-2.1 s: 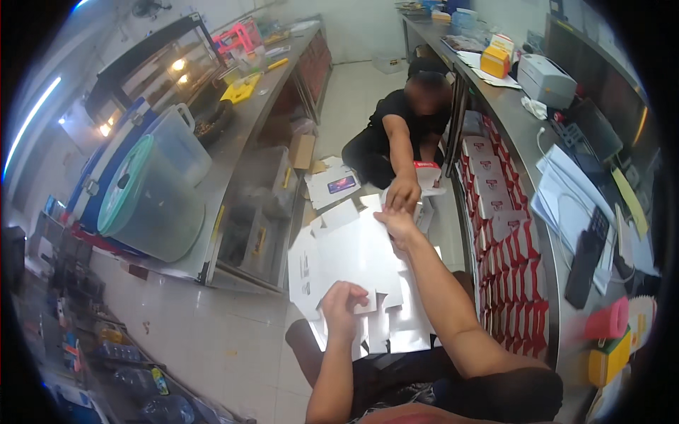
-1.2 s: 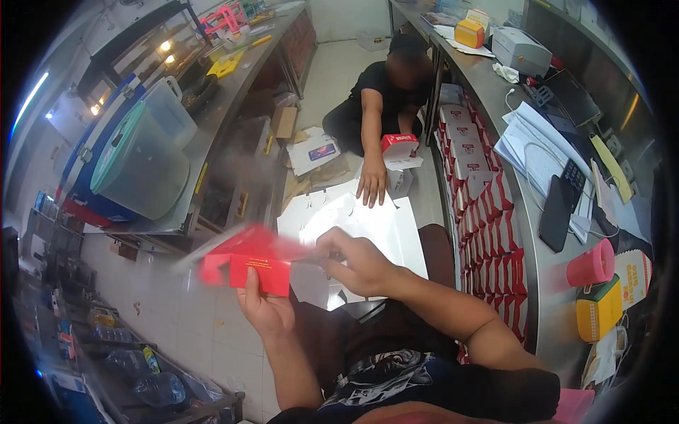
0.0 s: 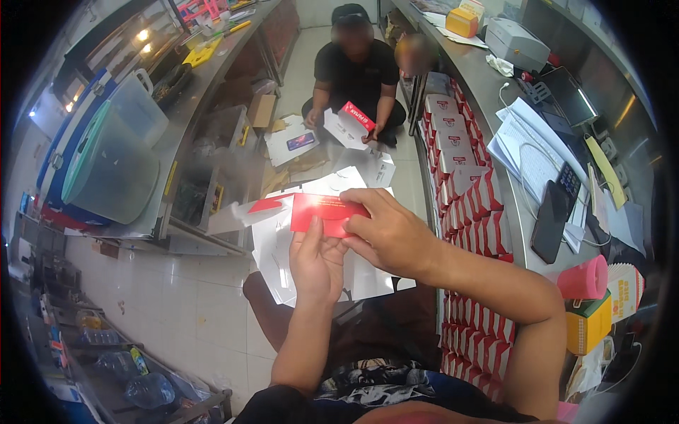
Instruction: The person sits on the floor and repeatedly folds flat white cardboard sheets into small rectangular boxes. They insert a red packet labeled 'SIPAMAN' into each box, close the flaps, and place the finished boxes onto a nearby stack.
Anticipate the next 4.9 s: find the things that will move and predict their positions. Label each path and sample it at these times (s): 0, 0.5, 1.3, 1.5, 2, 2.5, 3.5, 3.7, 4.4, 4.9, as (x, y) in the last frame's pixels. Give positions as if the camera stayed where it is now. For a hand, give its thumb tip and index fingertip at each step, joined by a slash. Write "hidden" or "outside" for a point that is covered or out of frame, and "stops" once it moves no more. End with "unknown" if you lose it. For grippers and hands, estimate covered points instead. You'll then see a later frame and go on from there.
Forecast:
red and white cardboard food box: (313, 215) (349, 197) (361, 191) (353, 203) (360, 193) (352, 202) (360, 218) (360, 202) (323, 213) (302, 259)
left hand: (310, 217)/(321, 202) (358, 219)/(354, 197) (347, 234)/(348, 199) (338, 240)/(341, 208) (344, 240)/(348, 208) (345, 239)/(349, 209) (302, 247)/(291, 224) (267, 235)/(260, 217) (277, 247)/(296, 221) (292, 265)/(285, 243)
right hand: (350, 244)/(353, 228) (378, 181)/(364, 164) (375, 184)/(374, 162) (368, 205)/(360, 177) (376, 182)/(380, 154) (371, 191)/(366, 172) (403, 187)/(398, 188) (392, 165)/(394, 160) (350, 286)/(318, 258) (352, 256)/(339, 198)

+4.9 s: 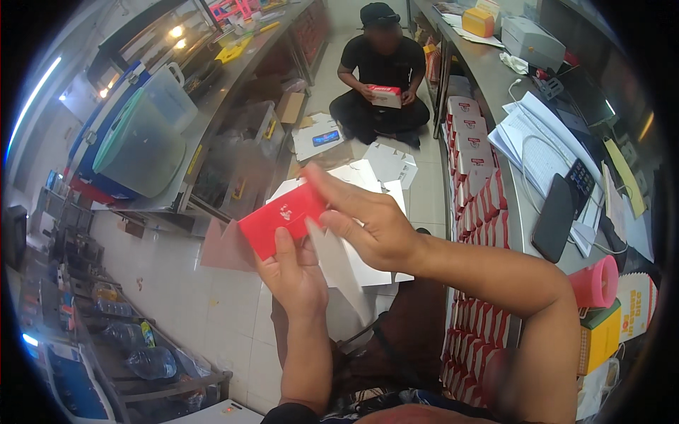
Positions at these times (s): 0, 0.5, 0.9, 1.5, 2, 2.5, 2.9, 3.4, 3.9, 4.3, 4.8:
red and white cardboard food box: (284, 223) (282, 211) (277, 225) (308, 236) (312, 227) (292, 209) (286, 209) (292, 208) (298, 203) (293, 218) (330, 260)
left hand: (278, 230)/(276, 211) (283, 223)/(288, 201) (262, 227)/(274, 206) (315, 281)/(320, 263) (320, 263)/(307, 229) (294, 255)/(279, 237) (295, 256)/(281, 237) (286, 262)/(289, 245) (299, 255)/(280, 240) (288, 265)/(286, 247) (316, 306)/(341, 291)
right hand: (327, 222)/(316, 167) (328, 231)/(322, 213) (325, 256)/(323, 245) (318, 243)/(308, 217) (330, 267)/(342, 253) (327, 270)/(330, 252) (321, 248)/(316, 221) (324, 262)/(301, 231) (322, 255)/(300, 221) (321, 278)/(292, 230) (332, 218)/(331, 194)

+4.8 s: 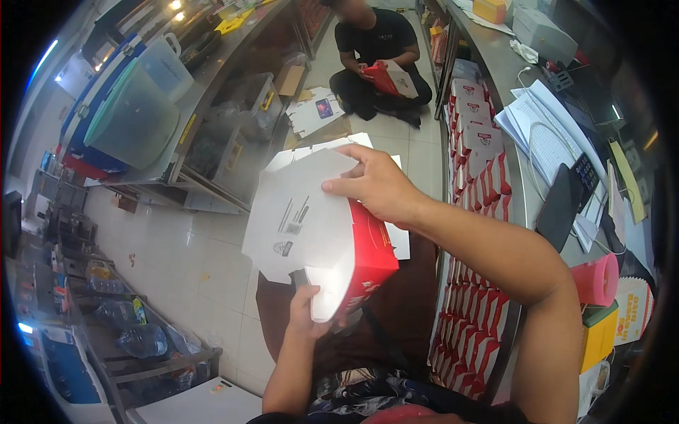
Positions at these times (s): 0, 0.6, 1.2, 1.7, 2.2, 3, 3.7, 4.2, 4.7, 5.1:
red and white cardboard food box: (324, 233) (299, 225) (313, 274) (321, 272) (314, 244) (313, 224) (297, 223) (297, 220) (293, 222) (296, 212)
left hand: (307, 282)/(334, 267) (225, 258)/(243, 234) (256, 246)/(272, 230) (255, 243)/(279, 226) (227, 277)/(262, 228) (301, 271)/(285, 237) (268, 250)/(288, 232) (268, 255)/(283, 233) (268, 251)/(272, 233) (282, 258)/(245, 242)
right hand: (329, 187)/(328, 164) (334, 157)/(322, 170) (310, 219)/(305, 231) (322, 217)/(326, 226) (335, 185)/(325, 166) (360, 127)/(348, 146) (323, 194)/(309, 172) (324, 182)/(333, 159) (325, 216)/(312, 171) (326, 167)/(330, 150)

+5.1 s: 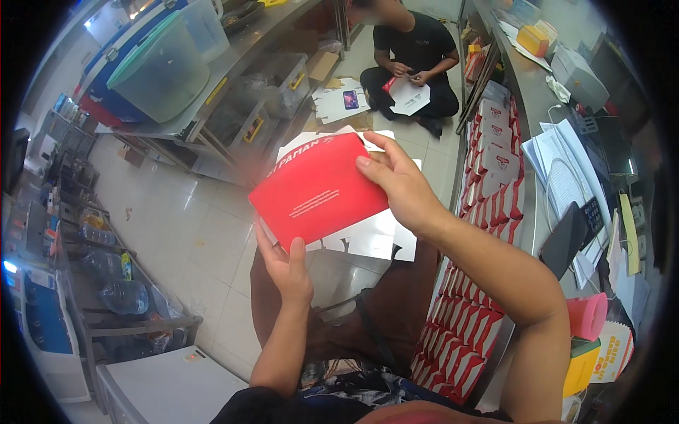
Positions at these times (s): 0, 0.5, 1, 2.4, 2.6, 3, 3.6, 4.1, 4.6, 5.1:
red and white cardboard food box: (318, 193) (314, 205) (314, 205) (349, 212) (355, 216) (373, 188) (391, 164) (394, 164) (395, 147) (376, 149)
left hand: (294, 236)/(257, 213) (262, 234)/(275, 208) (263, 230)/(283, 209) (294, 221)/(332, 207) (306, 216)/(342, 212) (335, 187)/(355, 190) (364, 159)/(376, 161) (370, 164)/(376, 159) (346, 140)/(369, 137) (330, 149)/(338, 155)
right hand: (361, 155)/(363, 140) (346, 173)/(351, 173) (343, 181)/(352, 171) (371, 225)/(355, 179) (383, 232)/(366, 186) (388, 201)/(405, 160) (404, 179)/(422, 158) (414, 168)/(421, 155) (419, 159)/(426, 133) (403, 159)/(409, 143)

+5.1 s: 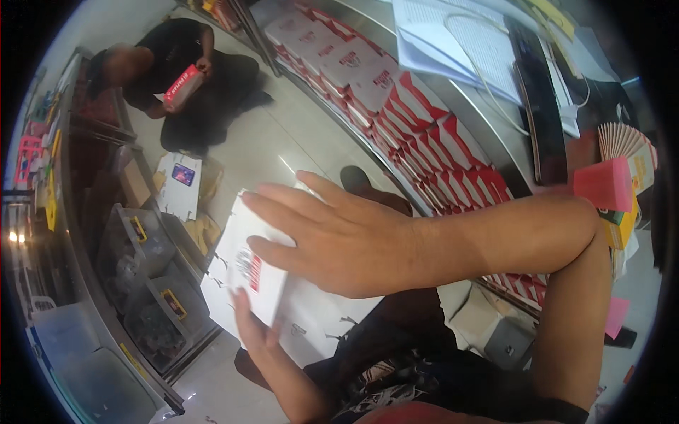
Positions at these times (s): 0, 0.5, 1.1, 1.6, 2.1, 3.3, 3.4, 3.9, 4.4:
red and white cardboard food box: (260, 260) (238, 218) (277, 261) (286, 289) (262, 150) (362, 73) (314, 55) stops
stack of flat white cardboard sheets: (302, 302) (302, 302) (302, 302) (302, 302) (302, 302) (302, 302) (302, 302) (272, 338) (263, 326)
left hand: (234, 288)/(242, 271) (263, 266)/(245, 236) (260, 308)/(235, 269) (229, 316)/(220, 266) (271, 198)/(248, 177) (365, 82)/(347, 74) (357, 87)/(339, 78) (266, 323)/(239, 318) (272, 334)/(245, 329)
right hand: (302, 273)/(280, 248) (287, 229)/(283, 160) (301, 256)/(289, 192) (319, 268)/(311, 219) (294, 207)/(331, 178) (361, 256)/(354, 252) (356, 245)/(352, 242) (328, 204)/(328, 180) (329, 217)/(334, 185)

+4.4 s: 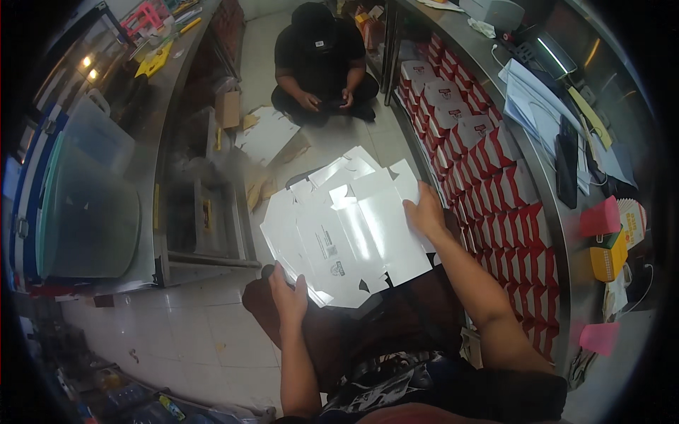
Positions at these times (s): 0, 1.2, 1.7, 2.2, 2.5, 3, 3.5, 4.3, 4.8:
red and white cardboard box blank: (355, 238) (368, 246) (385, 179) (291, 271) (305, 279) (323, 269) (323, 267) (344, 275) (419, 239)
stack of flat white cardboard sheets: (345, 228) (389, 226) stops
left hand: (300, 278)/(275, 262) (297, 272)/(289, 260) (280, 286)/(278, 275) (272, 283)/(275, 258) (297, 274)/(301, 260) (323, 276)/(321, 254) (312, 265)/(317, 246) (362, 293)/(355, 273) (398, 308)/(373, 263)
right hand: (406, 202)/(420, 182) (414, 215)/(406, 199) (481, 194)/(476, 175) (362, 292)/(357, 281) (359, 304)/(346, 277) (363, 287)/(365, 266) (370, 307)/(373, 291) (391, 281)/(379, 269) (454, 225)/(467, 205)

